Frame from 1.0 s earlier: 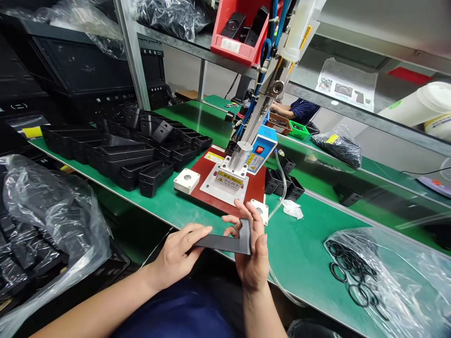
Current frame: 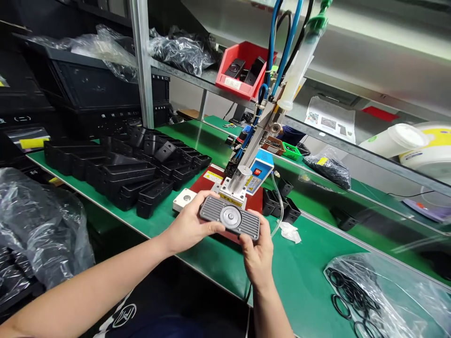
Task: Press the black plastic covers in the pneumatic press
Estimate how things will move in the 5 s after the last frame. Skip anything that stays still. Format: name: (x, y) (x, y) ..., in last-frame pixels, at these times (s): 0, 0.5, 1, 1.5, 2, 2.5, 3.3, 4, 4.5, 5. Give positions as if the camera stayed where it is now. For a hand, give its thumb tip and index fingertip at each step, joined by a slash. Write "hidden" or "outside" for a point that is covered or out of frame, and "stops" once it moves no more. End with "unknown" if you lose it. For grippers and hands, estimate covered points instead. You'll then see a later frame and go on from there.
black ribbed plastic cover: (230, 217) (246, 165) (246, 168) stops
left hand: (227, 224)/(219, 199) (248, 154)/(244, 151) (241, 158)/(244, 154) (236, 159)/(236, 155) (238, 159)/(236, 155) (239, 156)/(236, 155) (235, 162)/(236, 159) (183, 198)/(184, 187) (184, 202)/(187, 192) (184, 201)/(188, 193)
right hand: (242, 231)/(249, 211) (251, 172)/(254, 167) (246, 174)/(250, 166) (252, 174)/(251, 168) (255, 176)/(253, 168) (257, 173)/(254, 167) (255, 179)/(252, 171) (319, 235)/(317, 233) (344, 293)/(348, 298) (345, 258)/(341, 255)

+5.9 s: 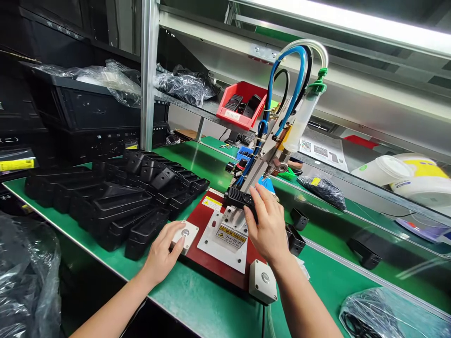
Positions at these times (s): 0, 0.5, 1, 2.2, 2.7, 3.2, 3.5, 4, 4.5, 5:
left hand: (182, 238)/(186, 226) (181, 237)/(186, 226) (182, 244)/(189, 236) (185, 242)/(188, 227) stops
right hand: (247, 207)/(246, 189) (247, 214)/(249, 199) (263, 289)/(263, 275) (282, 272)/(282, 275) stops

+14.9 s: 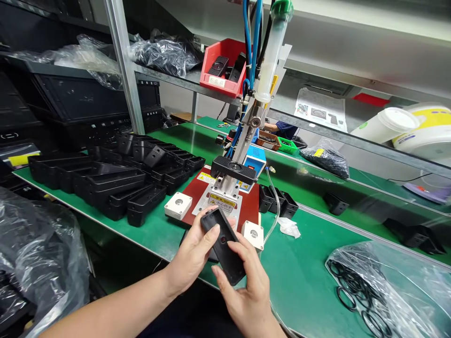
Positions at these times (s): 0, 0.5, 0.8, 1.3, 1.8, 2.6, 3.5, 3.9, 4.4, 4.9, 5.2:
black hollow plastic housing: (224, 245) (215, 270) (230, 273) (232, 254) (244, 181) (241, 168) (240, 163) stops
left hand: (218, 225)/(218, 210) (235, 258)/(238, 238) (233, 268)/(241, 247) (230, 247)/(239, 240) (233, 169)/(234, 166) (238, 154)/(237, 157) (229, 146)/(234, 153) stops
right hand: (220, 267)/(228, 245) (220, 276)/(229, 236) (242, 258)/(244, 245) (246, 251)/(246, 232) (245, 195)/(254, 174) (248, 170)/(252, 161) (245, 165)/(248, 157) (250, 162)/(246, 158) (258, 162)/(247, 159) (256, 164)/(248, 158) (253, 162)/(245, 157)

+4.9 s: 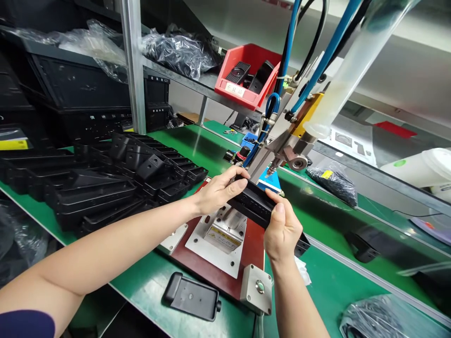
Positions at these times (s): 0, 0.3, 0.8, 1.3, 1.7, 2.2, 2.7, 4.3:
black ribbed plastic cover: (252, 209) (248, 208) (247, 207) (247, 209) (257, 224) hidden hidden hidden
black hollow plastic housing: (254, 202) (251, 200) (251, 200) (250, 200) (258, 208) outside outside (293, 197)
left hand: (245, 180)/(248, 182) (241, 179)/(244, 180) (236, 182)/(246, 181) (236, 182)/(244, 182) (241, 187)/(250, 183) outside outside unknown
right hand: (278, 205)/(266, 192) (274, 202)/(262, 191) (273, 203)/(262, 191) (276, 204)/(263, 192) (291, 210)/(275, 197) outside/(244, 310) outside (292, 196)/(295, 199)

